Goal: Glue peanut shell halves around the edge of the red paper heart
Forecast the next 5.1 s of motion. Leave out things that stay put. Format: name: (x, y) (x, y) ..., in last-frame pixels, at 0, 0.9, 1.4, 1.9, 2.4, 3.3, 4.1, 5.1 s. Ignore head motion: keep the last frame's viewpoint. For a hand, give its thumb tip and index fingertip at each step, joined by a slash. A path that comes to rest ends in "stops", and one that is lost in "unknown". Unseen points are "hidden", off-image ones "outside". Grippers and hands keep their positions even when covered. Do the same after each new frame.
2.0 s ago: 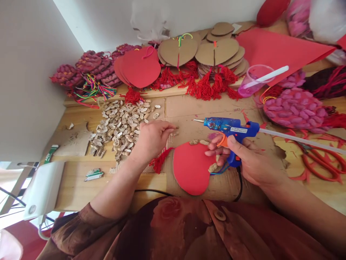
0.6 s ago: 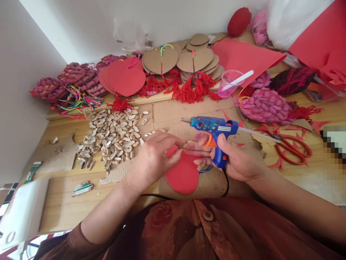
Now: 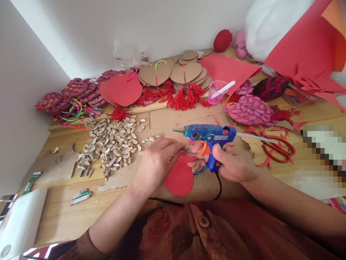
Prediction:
blue hot glue gun: (212, 136) (215, 148) (214, 150) (213, 150) (213, 149) (213, 148) (211, 148) hidden
peanut shell half: (173, 146) (166, 139) (167, 141) (167, 142) (167, 142) (167, 141) (166, 141) (160, 139)
left hand: (182, 150)/(187, 147) (167, 142)/(169, 141) (168, 143)/(169, 141) (168, 143)/(168, 140) (167, 143)/(168, 140) (168, 143)/(168, 143) (166, 142)/(167, 141) (159, 139)/(161, 139)
right hand: (210, 144)/(195, 149) (205, 164)/(203, 166) (204, 166)/(199, 164) (202, 164)/(200, 165) stops

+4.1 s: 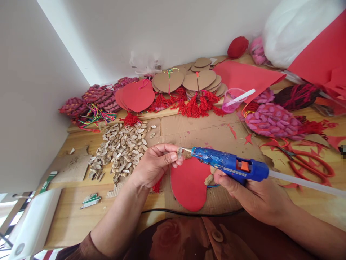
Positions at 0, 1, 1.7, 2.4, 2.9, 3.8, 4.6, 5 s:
blue hot glue gun: (229, 163) hidden (226, 170) (226, 170) hidden hidden (219, 150) (219, 149)
peanut shell half: (180, 152) (174, 150) (174, 150) (174, 150) (174, 150) (170, 148) (181, 160) (181, 159)
left hand: (180, 155)/(180, 152) (174, 151)/(174, 150) (174, 153)/(174, 150) (174, 153)/(174, 150) (173, 154)/(173, 150) (169, 151)/(169, 149) (179, 161)/(178, 161) (179, 160)/(178, 159)

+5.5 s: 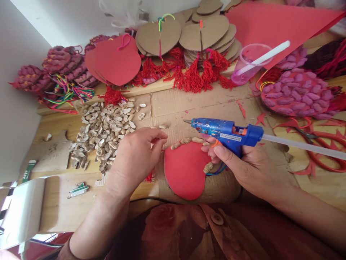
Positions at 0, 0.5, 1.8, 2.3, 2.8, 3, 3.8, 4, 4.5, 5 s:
blue hot glue gun: (228, 133) (228, 133) (229, 132) (229, 130) (227, 131) (226, 131) (239, 122) (245, 117) (267, 110) (310, 109)
red paper heart with tassel: (185, 170) (185, 170) (185, 170) (185, 170) (185, 170) (185, 170) (186, 169) (189, 172) (193, 165) (194, 164)
peanut shell half: (175, 146) (178, 144) (175, 145) (178, 143) (178, 143) (178, 143) (175, 146) (182, 147) (193, 141) (195, 140)
left hand: (165, 140)/(168, 140) (173, 145)/(177, 145) (162, 140)/(166, 140) (174, 147)/(179, 148) (171, 145)/(177, 149) (171, 145)/(177, 149) (161, 165)/(168, 161) (167, 162)/(174, 156) (171, 157)/(182, 139) (171, 151)/(189, 132)
right hand: (211, 144)/(207, 145) (210, 144)/(207, 145) (212, 141)/(208, 140) (212, 141)/(209, 142) (211, 141)/(207, 139) (210, 141)/(206, 139) (228, 130)/(216, 132) (230, 126)/(220, 130) (277, 111)/(243, 122) (316, 117)/(263, 121)

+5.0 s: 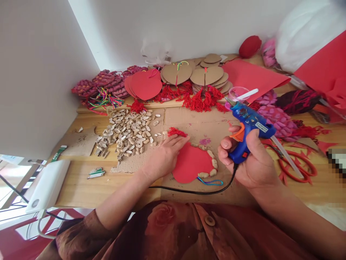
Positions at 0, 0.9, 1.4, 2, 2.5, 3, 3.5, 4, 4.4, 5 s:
blue hot glue gun: (251, 124) (248, 121) (233, 129) (229, 131) (226, 132) (223, 132) (226, 130) (231, 131) (227, 132) (226, 131)
left hand: (175, 151)/(190, 138) (146, 130)/(148, 130) (153, 131)/(157, 130) (124, 124)/(134, 120) (125, 125)/(132, 121) (130, 121)/(135, 118) (136, 123)/(140, 116) (180, 142)/(189, 132) (185, 143)/(195, 135) (179, 139)/(187, 134)
right hand: (251, 128)/(233, 130) (243, 125)/(233, 130) (224, 137)/(220, 139) (218, 141)/(217, 144) unknown

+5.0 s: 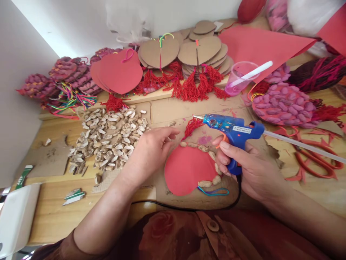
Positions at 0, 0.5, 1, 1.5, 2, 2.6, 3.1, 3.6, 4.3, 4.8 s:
blue hot glue gun: (235, 129) (234, 129) (232, 129) (235, 128) (237, 128) (240, 128) (242, 136) (264, 134) (240, 160) (245, 152)
peanut shell half: (183, 144) (183, 144) (183, 144) (181, 145) (181, 145) (181, 148) (199, 162) (202, 156) (175, 144) (171, 146)
left hand: (171, 141)/(181, 134) (181, 144)/(191, 134) (181, 144)/(192, 132) (172, 138)/(182, 135) (170, 146)/(182, 136) (178, 147)/(188, 141) (194, 163)/(205, 155) (201, 164)/(198, 148) (178, 149)/(174, 140) (176, 151)/(172, 144)
right hand: (219, 141)/(219, 145) (218, 141)/(219, 146) (217, 142)/(218, 145) (218, 139)/(218, 142) (220, 140)/(217, 141) (222, 141)/(219, 142) (228, 150)/(218, 150) (238, 153)/(227, 151) (223, 184)/(222, 181) (229, 168)/(222, 172)

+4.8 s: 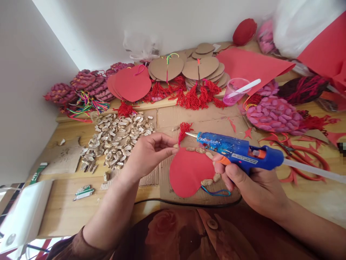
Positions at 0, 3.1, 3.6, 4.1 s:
blue hot glue gun: (238, 152) (235, 138) (233, 144) (229, 155)
peanut shell half: (176, 147) (175, 148) (170, 140) (175, 145)
left hand: (180, 151)/(177, 146) (176, 150)/(178, 145) (175, 144)/(173, 136) (177, 147)/(176, 137)
right hand: (225, 164)/(219, 169) (223, 144)/(220, 152) (223, 152)/(214, 156) (217, 172)/(215, 171)

